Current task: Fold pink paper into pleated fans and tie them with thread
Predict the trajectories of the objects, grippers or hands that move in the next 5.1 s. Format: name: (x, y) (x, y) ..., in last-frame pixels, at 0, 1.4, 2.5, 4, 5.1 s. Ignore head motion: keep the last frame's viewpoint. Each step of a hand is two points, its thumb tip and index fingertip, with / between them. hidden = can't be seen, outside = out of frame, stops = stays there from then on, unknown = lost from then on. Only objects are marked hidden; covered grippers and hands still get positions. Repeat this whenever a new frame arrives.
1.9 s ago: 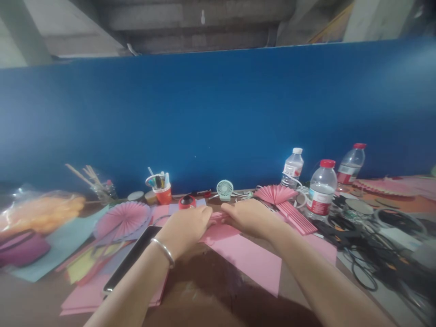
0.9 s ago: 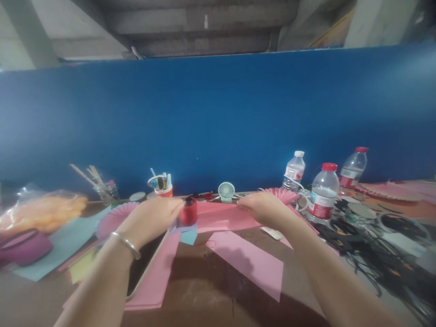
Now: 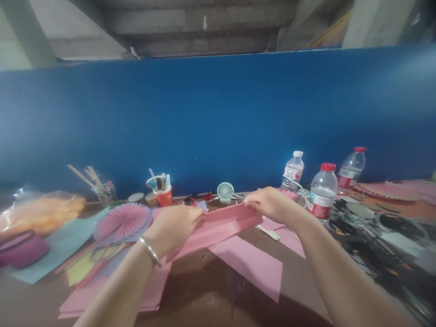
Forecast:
partly pleated pink paper sheet: (218, 226) (210, 226) (213, 238) stops
left hand: (198, 216)/(196, 223) (200, 209)/(205, 204) (212, 217)/(212, 220) (202, 228)/(204, 235) (191, 235)/(208, 234)
right hand: (251, 202)/(251, 212) (219, 212)/(209, 211) (216, 219)/(212, 227) (237, 218)/(236, 226) (240, 224)/(219, 230)

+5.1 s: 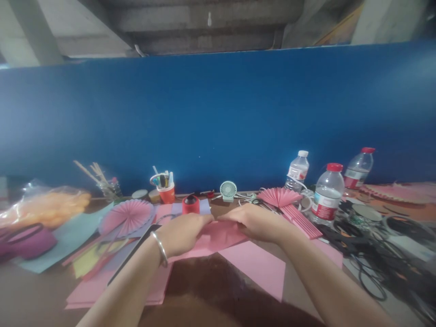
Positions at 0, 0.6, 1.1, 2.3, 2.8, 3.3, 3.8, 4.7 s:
partly pleated pink paper sheet: (215, 236) (213, 245) (213, 239) (218, 223) (220, 226) (221, 209) (217, 219) (219, 224)
left hand: (194, 232)/(211, 231) (206, 229)/(209, 240) (211, 220)/(212, 228) (210, 214)/(206, 223) (219, 217)/(211, 227) (205, 209)/(203, 207) (201, 207)/(206, 203) (218, 212)/(220, 214)
right hand: (243, 222)/(222, 228) (226, 223)/(228, 230) (222, 222)/(218, 223) (231, 213)/(229, 217) unknown

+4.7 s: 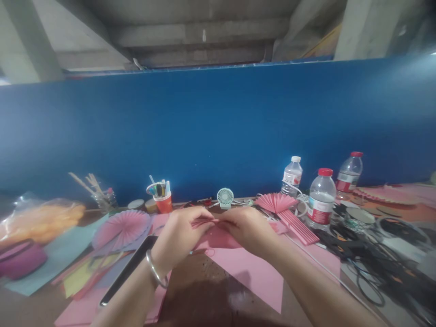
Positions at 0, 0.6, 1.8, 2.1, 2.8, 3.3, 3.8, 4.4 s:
partly pleated pink paper sheet: (215, 233) (216, 235) (214, 242) (210, 234) (218, 225) (219, 229) (217, 223) (218, 226)
left hand: (215, 221)/(216, 222) (212, 222)/(213, 222) (203, 226)/(198, 237) (193, 220)/(191, 229) (201, 219)/(200, 225) (215, 228)/(208, 225) (209, 226)/(209, 225) (212, 230)/(209, 232)
right hand: (226, 221)/(220, 227) (220, 221)/(218, 224) (219, 227)/(222, 232) (231, 219)/(229, 224) (242, 207)/(244, 216) (235, 223)/(225, 221) (222, 225)/(229, 222) (223, 226)/(230, 222)

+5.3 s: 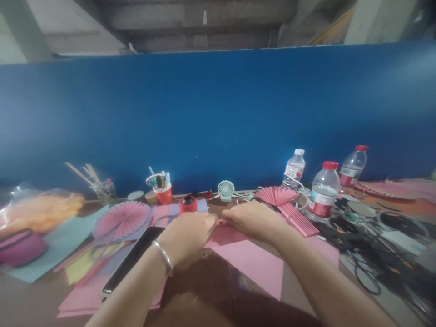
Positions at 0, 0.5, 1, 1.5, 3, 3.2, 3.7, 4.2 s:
partly pleated pink paper sheet: (220, 228) (219, 233) (217, 221) (217, 218) (221, 222) (221, 223) (223, 226) (225, 224)
left hand: (211, 228)/(207, 232) (212, 227)/(206, 234) (191, 216)/(187, 228) (207, 216)/(214, 217) (217, 206)/(222, 217) (219, 206)/(223, 216) (221, 207)/(225, 221) (221, 210)/(218, 228)
right hand: (223, 222)/(230, 222) (222, 225)/(232, 228) (244, 206)/(247, 216) (233, 201)/(228, 199) (226, 201)/(223, 203) (227, 200)/(224, 203) (228, 201)/(232, 208) (229, 199)/(229, 201)

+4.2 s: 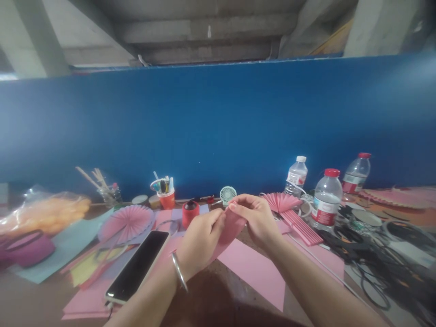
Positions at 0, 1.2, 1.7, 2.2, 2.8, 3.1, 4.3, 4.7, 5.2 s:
partly pleated pink paper sheet: (228, 229) (222, 227) (219, 228) (222, 235) (223, 239) (222, 240) (216, 221) (219, 234) (224, 253)
left hand: (224, 215)/(220, 232) (213, 221)/(208, 231) (211, 223)/(206, 231) (218, 223)/(213, 234) (220, 226)/(217, 237) (217, 229)/(214, 241) (185, 211)/(191, 213) (208, 224)/(206, 231) (218, 246)/(219, 247)
right hand: (231, 204)/(231, 206) (236, 219)/(231, 226) (229, 219)/(226, 227) (230, 223)/(230, 231) (230, 225)/(241, 234) (230, 227)/(241, 237) (252, 208)/(246, 214) (242, 218)/(241, 229) (231, 245)/(233, 250)

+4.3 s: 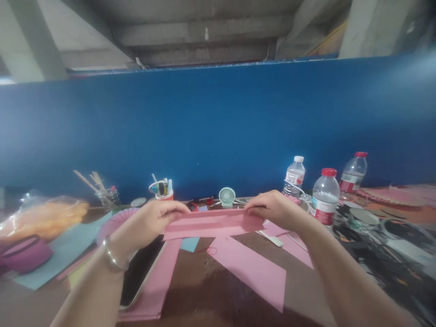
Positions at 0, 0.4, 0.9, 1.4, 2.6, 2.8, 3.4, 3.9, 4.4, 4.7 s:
partly pleated pink paper sheet: (215, 223) (218, 236) (223, 255) (217, 262) (218, 269) (218, 269) (219, 271) (220, 270) (220, 257) (222, 252)
left hand: (183, 213)/(189, 215) (207, 226)/(205, 233) (217, 247)/(218, 249) (204, 254)/(210, 260) (205, 269)/(211, 263) (201, 270)/(208, 271) (209, 270)/(216, 271) (211, 268)/(217, 268) (206, 257)/(207, 265) (199, 253)/(203, 259)
right hand: (250, 209)/(244, 216) (241, 219)/(240, 230) (231, 247)/(232, 251) (232, 251)/(229, 254) (231, 259)/(225, 258) (232, 259)/(227, 261) (222, 263)/(222, 271) (221, 264)/(221, 270) (234, 247)/(233, 251) (242, 242)/(244, 242)

